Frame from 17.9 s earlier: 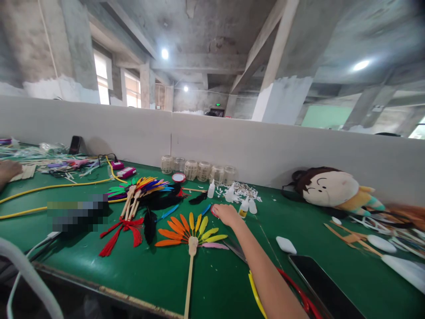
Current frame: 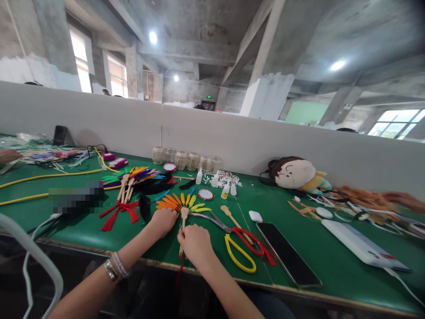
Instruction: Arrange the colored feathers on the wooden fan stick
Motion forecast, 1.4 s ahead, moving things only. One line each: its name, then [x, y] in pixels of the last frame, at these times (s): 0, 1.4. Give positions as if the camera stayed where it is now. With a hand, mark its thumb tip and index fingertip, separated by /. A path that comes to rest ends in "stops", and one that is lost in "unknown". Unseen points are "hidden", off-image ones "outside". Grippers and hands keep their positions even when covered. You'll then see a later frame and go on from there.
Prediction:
left hand: [177, 215]/[173, 219] [185, 207]/[181, 213]

